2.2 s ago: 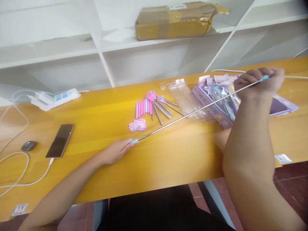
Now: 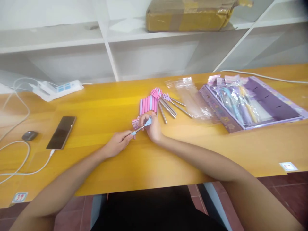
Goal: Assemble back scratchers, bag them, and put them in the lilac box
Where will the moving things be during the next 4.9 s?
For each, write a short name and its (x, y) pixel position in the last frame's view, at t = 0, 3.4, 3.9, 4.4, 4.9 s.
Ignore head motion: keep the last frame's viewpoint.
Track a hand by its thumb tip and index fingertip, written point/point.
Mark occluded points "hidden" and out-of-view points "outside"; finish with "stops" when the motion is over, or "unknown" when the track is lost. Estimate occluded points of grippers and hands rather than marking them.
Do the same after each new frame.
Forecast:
blue telescopic back scratcher: (137, 131) (228, 128) (141, 141) (138, 129) (138, 129)
left hand: (133, 135)/(133, 141) (135, 142)/(134, 148) (135, 142)/(133, 150) (133, 136)/(134, 140) (133, 137)/(135, 140)
right hand: (155, 111)/(141, 127) outside/(306, 100) (165, 122)/(146, 134) (159, 122)/(163, 125) (190, 105)/(198, 101)

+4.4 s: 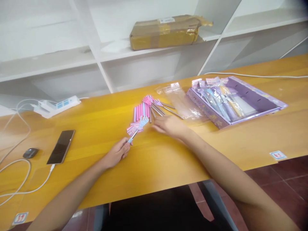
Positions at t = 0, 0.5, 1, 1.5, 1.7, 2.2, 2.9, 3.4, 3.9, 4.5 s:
blue telescopic back scratcher: (133, 135) (134, 135) (134, 136) (132, 138) (133, 137) (140, 136) (150, 135) (146, 140) (146, 141) (140, 138)
clear plastic bag: hidden hidden (181, 103) (138, 128) (136, 130) (145, 159) (105, 131) (105, 131) (110, 132) (115, 135)
left hand: (129, 143)/(131, 147) (129, 143)/(131, 146) (129, 143)/(132, 146) (136, 154)/(139, 144) (134, 149)/(137, 147) (134, 152)/(137, 156) (119, 134)/(127, 138) (112, 130)/(118, 134) (119, 134)/(126, 136) (119, 135)/(122, 136)
right hand: (152, 127)/(157, 129) (180, 109)/(187, 104) (187, 109)/(186, 108) (139, 144)/(134, 141) (136, 153)/(129, 148) (136, 138)/(136, 141) (147, 129)/(142, 138) (143, 139)/(145, 147) (142, 141)/(145, 149) (142, 140)/(144, 144)

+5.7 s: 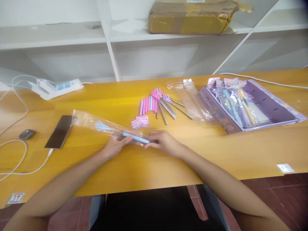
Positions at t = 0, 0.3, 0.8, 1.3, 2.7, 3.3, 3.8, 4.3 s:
blue telescopic back scratcher: (123, 133) (122, 131) (120, 132) (122, 134) (126, 126) (126, 126) (129, 130) (131, 130)
clear plastic bag: (111, 128) (113, 127) (113, 127) (119, 135) (121, 121) (120, 119) (124, 121) (126, 121)
left hand: (133, 137)/(136, 136) (130, 132)/(133, 134) (136, 143)/(141, 141) (138, 147)/(142, 148) (135, 140)/(135, 136) (140, 149)/(141, 133) (141, 152)/(143, 137) (139, 152)/(143, 140)
right hand: (144, 148)/(149, 147) (146, 142)/(147, 144) (142, 149)/(146, 146) (143, 143)/(145, 146) (143, 147)/(143, 146) (141, 148)/(145, 143) (140, 152)/(147, 155) (142, 150)/(142, 157)

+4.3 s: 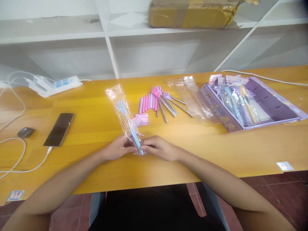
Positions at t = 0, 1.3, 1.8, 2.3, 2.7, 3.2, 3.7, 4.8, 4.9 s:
blue telescopic back scratcher: (130, 128) (142, 177) (143, 179) stops
clear plastic bag: (126, 119) (141, 175) stops
pink label card: hidden hidden (142, 120) (143, 125) (145, 125) (150, 125) (144, 126) (140, 133) (140, 134)
left hand: (139, 150)/(143, 138) (135, 137)/(136, 130) (136, 138)/(136, 135) (137, 142)/(138, 135) (133, 133)/(133, 131) (133, 133)/(135, 134) (128, 131)/(139, 129) (126, 129)/(140, 128) (126, 129)/(140, 127)
right hand: (141, 149)/(142, 155) (147, 130)/(146, 137) (145, 133)/(140, 128) (146, 130)/(146, 130) (146, 129)/(147, 128) (152, 129)/(152, 124) (149, 130)/(149, 122) (148, 133)/(141, 130) (147, 134)/(141, 131)

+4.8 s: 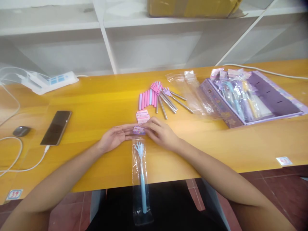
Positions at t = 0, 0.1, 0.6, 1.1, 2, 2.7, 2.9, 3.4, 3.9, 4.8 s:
blue telescopic back scratcher: (142, 176) (142, 176) (142, 175) (143, 175) (142, 175) (141, 176) (141, 177) (141, 179) (141, 179) (140, 170)
clear plastic bag: (141, 176) (142, 175) (142, 174) (142, 174) (141, 173) (140, 174) (140, 175) (140, 176) (140, 176) (139, 167)
pink label card: (139, 130) (139, 132) (139, 134) (138, 133) (138, 134) (136, 136) (137, 137) (137, 138) (137, 139) (132, 129)
left hand: (124, 127)/(139, 126) (124, 127)/(139, 125) (124, 126)/(138, 123) (124, 127)/(138, 123) (133, 137)/(137, 125) (135, 136)/(137, 129) (135, 141)/(138, 134) (135, 137)/(136, 134) (137, 138)/(136, 135) (129, 131)/(129, 127)
right hand: (147, 131)/(140, 127) (146, 132)/(140, 128) (146, 133)/(140, 129) (147, 132)/(138, 128) (149, 133)/(139, 131) (150, 136)/(141, 136) (150, 136)/(141, 137) (149, 139)/(141, 139) (149, 141)/(141, 143) (139, 166)/(135, 159)

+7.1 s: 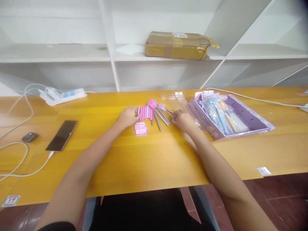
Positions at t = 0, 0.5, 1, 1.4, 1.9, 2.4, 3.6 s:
lilac handle grip: (136, 114) (130, 134) (128, 135) (133, 141) (132, 139) (131, 139) (129, 140)
metal rod with lilac claw: (170, 114) (176, 108) (155, 123) (155, 127) (153, 127) (151, 128) (149, 129)
left hand: (138, 115)/(136, 113) (132, 131)/(130, 137) (127, 136)/(129, 137) (131, 142)/(133, 143) (130, 141)/(132, 143) stops
right hand: (174, 118)/(173, 116) (172, 111)/(170, 115) (162, 121)/(159, 125) (162, 122)/(157, 128) (162, 125)/(158, 130) (159, 126)/(153, 132) (171, 118)/(165, 125)

